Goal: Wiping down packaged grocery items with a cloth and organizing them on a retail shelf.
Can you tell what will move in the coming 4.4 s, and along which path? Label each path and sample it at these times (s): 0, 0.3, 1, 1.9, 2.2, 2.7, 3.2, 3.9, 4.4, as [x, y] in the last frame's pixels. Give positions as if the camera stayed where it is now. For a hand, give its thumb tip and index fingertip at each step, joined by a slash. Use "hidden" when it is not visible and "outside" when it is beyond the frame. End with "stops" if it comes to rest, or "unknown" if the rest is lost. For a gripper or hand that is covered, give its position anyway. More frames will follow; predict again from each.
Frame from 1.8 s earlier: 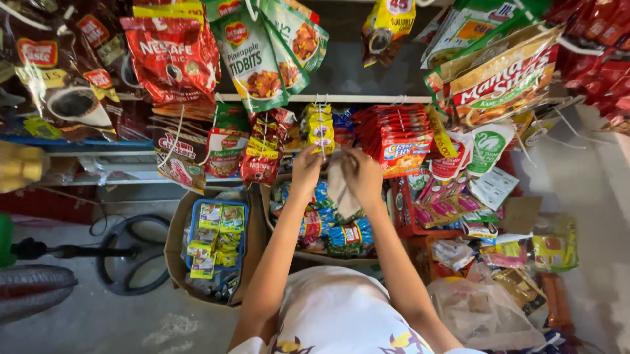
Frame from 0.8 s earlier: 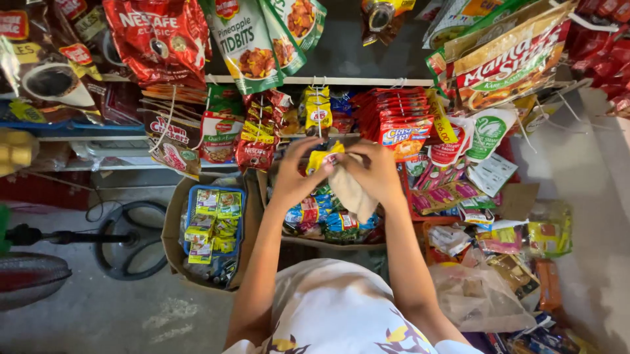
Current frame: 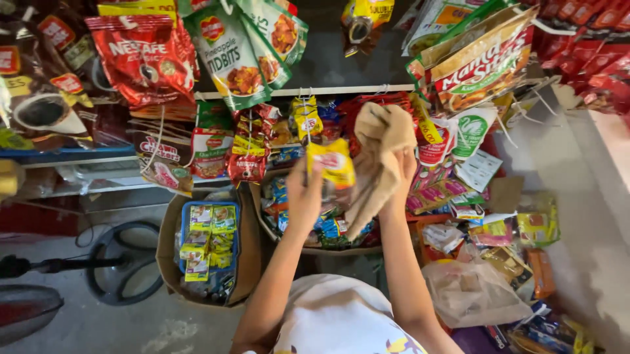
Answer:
beige cloth: [379, 157] [364, 173] [379, 169] [383, 154] [367, 169] [368, 167] [354, 191] [364, 190] [412, 182]
yellow and brown soluble coffee sachet: [332, 172] [346, 169] [354, 141] [344, 155] [357, 144] [361, 176] [321, 157] [335, 164] [330, 152]
left hand: [326, 166]/[331, 156] [332, 160]/[335, 175] [343, 135]/[351, 144] [336, 154]/[335, 148] [342, 153]/[345, 144] [358, 171]/[354, 171] [312, 155]/[322, 151] [319, 152]/[333, 156] [305, 152]/[306, 143]
right hand: [389, 146]/[388, 133] [364, 162]/[371, 144] [365, 177]/[380, 155] [369, 150]/[372, 135] [363, 160]/[364, 145] [372, 155]/[373, 145] [336, 197]/[356, 168] [348, 183]/[355, 164] [373, 192]/[406, 161]

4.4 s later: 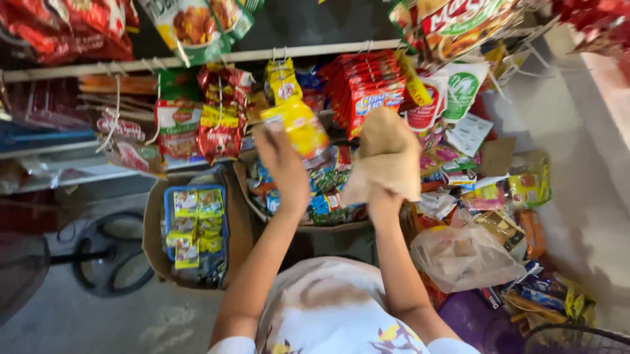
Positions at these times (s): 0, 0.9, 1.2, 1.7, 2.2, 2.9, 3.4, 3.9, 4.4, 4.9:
beige cloth: [386, 159] [340, 165] [366, 138] [432, 81] [468, 23] [464, 18] [440, 39] [392, 66] [362, 63] [352, 79]
yellow and brown soluble coffee sachet: [298, 133] [328, 126] [354, 104] outside outside outside outside outside outside outside
left hand: [271, 135]/[272, 126] [316, 155]/[329, 134] [344, 142]/[332, 102] [404, 42]/outside outside outside outside outside outside [330, 6]/outside
right hand: [346, 173]/[377, 137] [335, 150]/[343, 116] [365, 115]/[368, 109] [418, 67]/outside outside outside [413, 31]/outside [380, 67]/outside [339, 48]/outside [340, 78]/[349, 26]

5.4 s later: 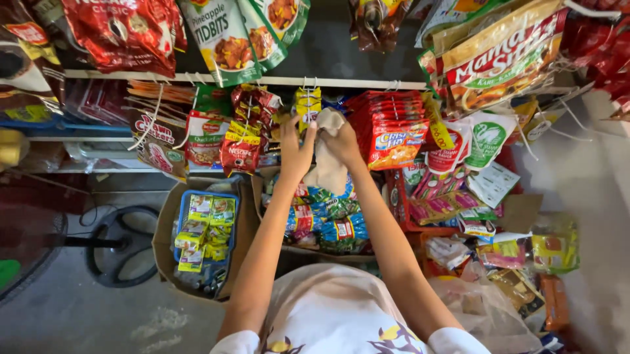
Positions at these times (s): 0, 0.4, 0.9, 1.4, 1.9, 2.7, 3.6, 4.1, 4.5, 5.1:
beige cloth: [330, 152] [330, 167] [345, 175] [345, 152] [371, 163] [363, 192] [354, 196] [362, 174] [391, 171] [382, 188]
yellow and brown soluble coffee sachet: [308, 113] [308, 141] [307, 151] [324, 163] [354, 185] [336, 152] [324, 151] [347, 149] [350, 153] [358, 176]
left hand: [314, 124]/[301, 115] [309, 128]/[302, 118] [299, 155]/[301, 145] [324, 170]/[328, 161] [341, 175]/[347, 183] [318, 144]/[332, 154] [300, 139]/[324, 142] [341, 163]/[352, 175] [337, 165]/[347, 151] [344, 164]/[341, 162]
right hand: [320, 129]/[326, 111] [325, 155]/[323, 139] [343, 160]/[352, 136] [349, 146]/[353, 117] [385, 159]/[372, 145] [349, 193]/[359, 168] [338, 198]/[359, 159] [356, 165]/[383, 135] [384, 160]/[398, 144] [362, 176]/[370, 158]

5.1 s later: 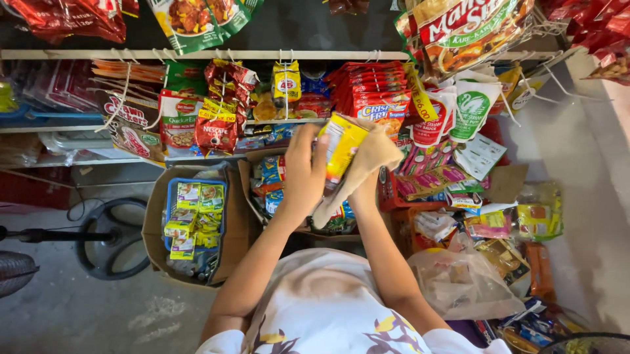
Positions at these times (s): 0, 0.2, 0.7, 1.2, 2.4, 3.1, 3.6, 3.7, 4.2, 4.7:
beige cloth: [366, 162] [343, 169] [344, 169] [349, 169] [407, 152] [342, 157] [331, 156] [331, 160] [334, 171] [359, 167]
yellow and brown soluble coffee sachet: [341, 149] [331, 141] [329, 133] [329, 132] [317, 125] [329, 128] [319, 131] [315, 133] [315, 129] [315, 141]
left hand: [324, 136]/[320, 135] [309, 131]/[312, 137] [305, 123]/[314, 134] [309, 121]/[321, 134] [292, 122]/[306, 128] [321, 140]/[316, 153] [314, 149]/[309, 148] [306, 141]/[303, 150] [300, 133]/[300, 140] [306, 130]/[309, 122]
right hand: [346, 151]/[353, 132] [334, 155]/[349, 127] [335, 151]/[351, 129] [338, 156]/[357, 131] [349, 145]/[364, 120] [330, 149]/[352, 118] [322, 151]/[342, 120] [317, 161]/[342, 125] [323, 163]/[345, 126] [352, 154]/[360, 143]

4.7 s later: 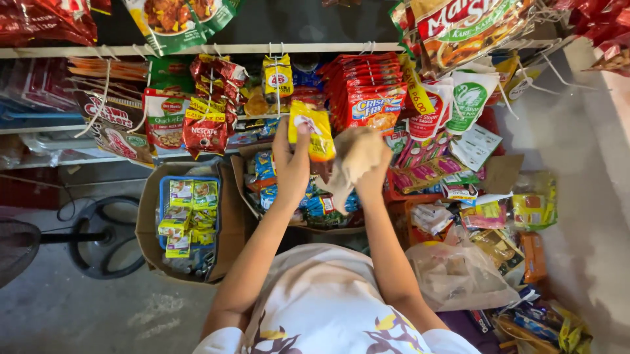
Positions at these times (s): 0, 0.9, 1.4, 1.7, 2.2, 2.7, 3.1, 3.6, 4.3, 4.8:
beige cloth: [357, 162] [343, 163] [440, 58] [455, 14] [449, 14] [458, 8] [461, 2] [437, 16] [374, 79] [366, 93]
yellow and brown soluble coffee sachet: [312, 138] [330, 95] outside outside outside outside outside outside outside outside
left hand: [303, 127]/[305, 118] [310, 105]/[304, 84] outside outside outside outside outside outside outside outside
right hand: [350, 150]/[359, 138] [335, 145]/[346, 112] [438, 31]/outside outside outside outside outside outside [370, 43]/outside [365, 60]/outside

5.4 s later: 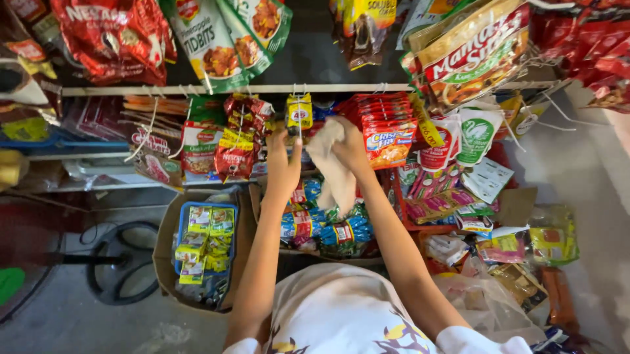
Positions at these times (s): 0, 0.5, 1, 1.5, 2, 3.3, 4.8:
beige cloth: [331, 165] [309, 151] [311, 162] [310, 166] [314, 169] [310, 171] [336, 211]
yellow and brown soluble coffee sachet: [299, 114] [287, 116] [286, 134] [284, 135] [290, 140] [332, 146] [314, 173]
left hand: [300, 140]/[289, 133] [290, 123]/[295, 116] [286, 134]/[284, 128] [290, 133]/[289, 132] [296, 133]/[288, 128] [297, 154]/[309, 133] [274, 139]/[296, 147]
right hand: [336, 142]/[330, 117] [312, 129]/[314, 108] [316, 148]/[312, 130] [315, 149]/[311, 134] [318, 151]/[314, 134] [315, 189]/[322, 144] [334, 199]/[348, 178]

